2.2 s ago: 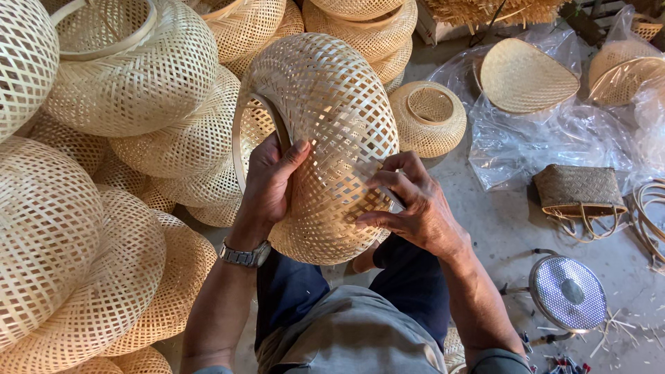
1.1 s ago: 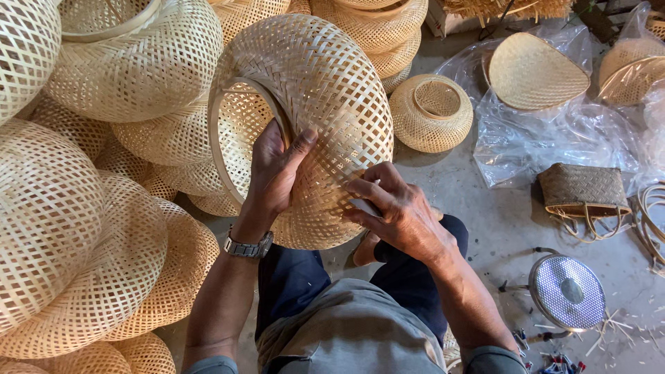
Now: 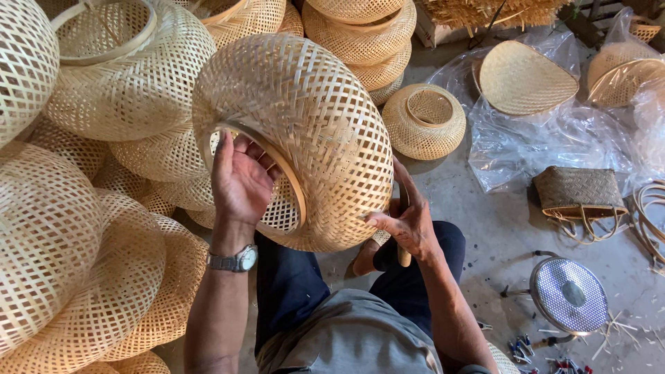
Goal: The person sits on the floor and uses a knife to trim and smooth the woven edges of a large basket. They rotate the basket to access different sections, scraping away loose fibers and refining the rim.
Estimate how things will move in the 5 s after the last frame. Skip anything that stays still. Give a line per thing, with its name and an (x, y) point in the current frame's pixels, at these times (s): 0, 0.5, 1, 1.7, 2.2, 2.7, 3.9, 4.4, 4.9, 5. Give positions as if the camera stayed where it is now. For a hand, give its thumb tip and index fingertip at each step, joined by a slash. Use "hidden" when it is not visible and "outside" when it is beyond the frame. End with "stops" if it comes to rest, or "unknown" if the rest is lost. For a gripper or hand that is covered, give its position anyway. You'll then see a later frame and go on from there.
large round woven bamboo basket: (294, 141) (274, 140) (272, 144) (282, 148) (288, 150) (291, 158) (284, 152) (256, 134) (262, 149) (263, 150)
knife with wooden handle: (403, 223) (401, 222) (406, 217) (414, 207) (415, 218) (416, 228) (404, 212) (402, 245) (400, 216) (394, 212)
left hand: (224, 141)/(255, 136) (271, 147)/(270, 134) (279, 164)/(280, 154) (300, 175)/(302, 163) (310, 185)/(313, 176) (273, 159)/(271, 160) (277, 166)/(280, 148) (266, 169)/(271, 153) (251, 188)/(259, 169) (254, 191)/(261, 174)
right hand: (366, 221)/(388, 156) (354, 209)/(392, 151) (371, 207)/(399, 163) (378, 196)/(384, 182) (389, 195)/(414, 151) (382, 217)/(396, 169) (359, 215)/(376, 186) (399, 201)/(390, 174) (365, 203)/(370, 183) (362, 199)/(363, 182)

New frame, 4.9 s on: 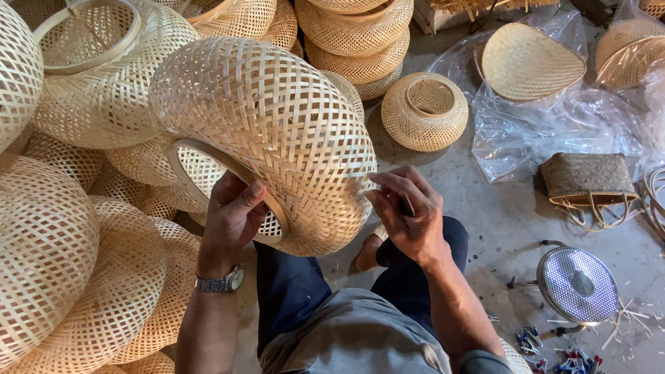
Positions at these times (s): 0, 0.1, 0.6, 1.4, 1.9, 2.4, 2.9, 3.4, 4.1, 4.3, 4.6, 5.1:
large round woven bamboo basket: (265, 145) (266, 146) (276, 146) (287, 144) (290, 145) (255, 137) (254, 141) (252, 142) (248, 143) stops
knife with wooden handle: (405, 208) (400, 204) (397, 198) (397, 223) (399, 229) (393, 225) (386, 223) (396, 231) (396, 225) (376, 221) (388, 229) (402, 255)
left hand: (256, 184)/(263, 165) (259, 187)/(265, 171) (275, 190)/(283, 175) (233, 176)/(256, 155) (291, 166)/(284, 139) (291, 175)/(284, 162) (297, 186)/(284, 168) (302, 190)/(288, 175) (301, 188)/(284, 173) (300, 189)/(285, 174) (302, 191)/(286, 174) (298, 186)/(280, 167)
right hand: (370, 196)/(375, 176) (367, 192)/(368, 175) (367, 184)/(369, 173) (362, 225)/(377, 158) (365, 221)/(379, 164) (367, 218)/(379, 186) (374, 221)/(379, 180) (358, 220)/(373, 174) (375, 200)/(377, 172) (357, 218)/(365, 178) (355, 216)/(362, 175) (335, 227)/(330, 198)

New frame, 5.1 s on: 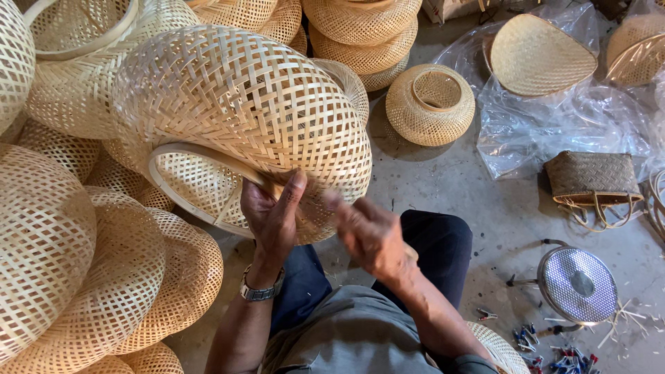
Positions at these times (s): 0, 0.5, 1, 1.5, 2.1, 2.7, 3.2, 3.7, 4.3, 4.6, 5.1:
large round woven bamboo basket: (245, 132) (243, 133) (242, 133) (244, 133) (254, 130) (271, 132) (272, 135) (282, 130) (284, 132) stops
knife with wooden handle: (400, 247) (382, 204) (364, 201) (366, 199) (395, 209) (377, 204) (387, 203) (397, 202) (384, 210) (393, 217) (384, 224)
left hand: (298, 176)/(280, 156) (282, 172)/(272, 157) (289, 176)/(276, 163) (290, 174)/(280, 164) (263, 173)/(253, 147) (264, 180)/(257, 146) (260, 181)/(258, 146) (254, 175)/(254, 146) (274, 194)/(265, 161) (279, 204)/(268, 166) (282, 207)/(272, 170)
right hand: (334, 218)/(329, 189) (373, 202)/(381, 169) (330, 200)/(342, 174) (331, 199)/(343, 176) (368, 197)/(374, 183) (355, 191)/(363, 175) (353, 195)/(362, 174) (358, 203)/(365, 179) (358, 210)/(353, 193) (354, 225)/(356, 189) (355, 227)/(355, 204)

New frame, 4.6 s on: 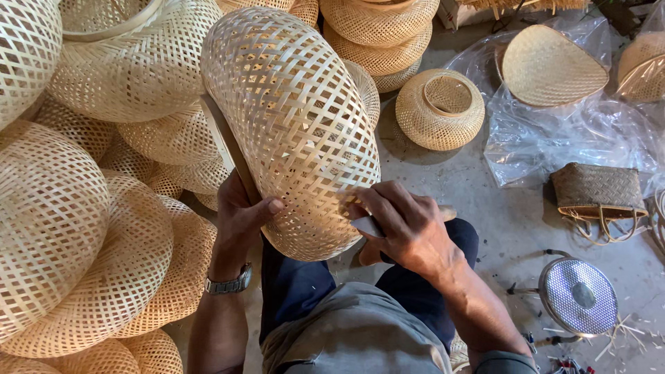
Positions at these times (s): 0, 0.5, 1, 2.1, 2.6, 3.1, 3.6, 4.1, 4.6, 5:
large round woven bamboo basket: (292, 133) (294, 135) (301, 137) (288, 127) (286, 129) (271, 131) (274, 129) (269, 127) (269, 126) (256, 126)
knife with wooden handle: (395, 221) (386, 227) (388, 221) (404, 209) (395, 202) (387, 218) (403, 223) (402, 218) (400, 214) (370, 261)
left hand: (282, 201)/(274, 163) (285, 205)/(276, 167) (292, 209)/(285, 173) (276, 182)/(271, 150) (276, 181)/(271, 150) (288, 193)/(278, 170) (294, 195)/(278, 170) (286, 184)/(273, 165) (294, 186)/(276, 165) (280, 181)/(267, 161)
right hand: (356, 227)/(360, 191) (356, 229)/(358, 206) (371, 233)/(356, 210) (372, 198)/(377, 185) (363, 190)/(375, 161) (372, 219)/(382, 167) (366, 214)/(365, 165) (383, 198)/(382, 163) (361, 200)/(364, 155) (310, 265)/(296, 234)

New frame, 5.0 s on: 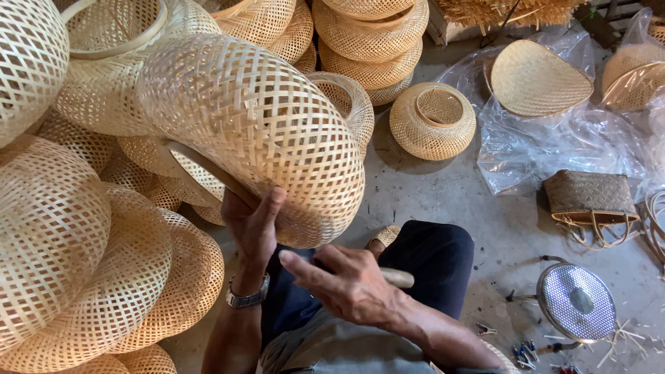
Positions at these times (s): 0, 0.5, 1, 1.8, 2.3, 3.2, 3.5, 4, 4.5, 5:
large round woven bamboo basket: (253, 139) (265, 138) (268, 138) (277, 132) (273, 129) (286, 121) (289, 114) (290, 121) (303, 127) (303, 129)
knife with wooden handle: (369, 273) (366, 218) (396, 248) (370, 238) (378, 219) (384, 216) (384, 203) (380, 208) (369, 196) (367, 200)
left hand: (278, 193)/(264, 174) (264, 188)/(259, 171) (273, 188)/(265, 171) (250, 166)/(252, 143) (263, 166)/(258, 144) (250, 115)/(258, 103) (246, 122)/(257, 112) (243, 132)/(262, 113) (254, 117)/(269, 110) (258, 120)/(272, 112)
right hand: (308, 278)/(293, 246) (351, 222)/(354, 175) (329, 230)/(314, 200) (354, 244)/(351, 205) (355, 215)/(358, 191) (351, 188)/(357, 157) (359, 174)/(365, 137) (346, 184)/(358, 134) (334, 208)/(331, 175) (335, 208)/(335, 183)

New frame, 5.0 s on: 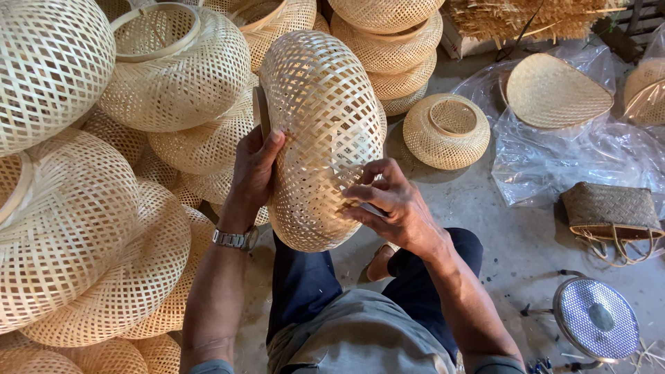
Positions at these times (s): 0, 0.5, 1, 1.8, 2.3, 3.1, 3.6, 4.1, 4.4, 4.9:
large round woven bamboo basket: (319, 140) (319, 139) (317, 148) (318, 161) (323, 163) (340, 163) (339, 162) (332, 157) stops
knife with wooden handle: (380, 211) (399, 219) (414, 215) (416, 261) (419, 268) (422, 278) (403, 253) (412, 234) (409, 230) (443, 228)
left hand: (276, 131)/(289, 123) (282, 173)/(291, 150) (264, 157)/(273, 176) (288, 208)/(288, 195) (301, 213)/(298, 200) (338, 220)/(325, 209) (331, 211)/(316, 208) (334, 217)/(321, 208) (337, 218)/(323, 210) (317, 202)/(309, 198)
right hand: (348, 219)/(349, 194) (373, 209)/(377, 145) (378, 205)/(393, 174) (377, 246)/(377, 232) (391, 249)/(390, 237) (389, 251)/(388, 242) (380, 248)/(388, 231) (383, 223)/(391, 205) (384, 226)/(388, 208) (400, 218)/(410, 200)

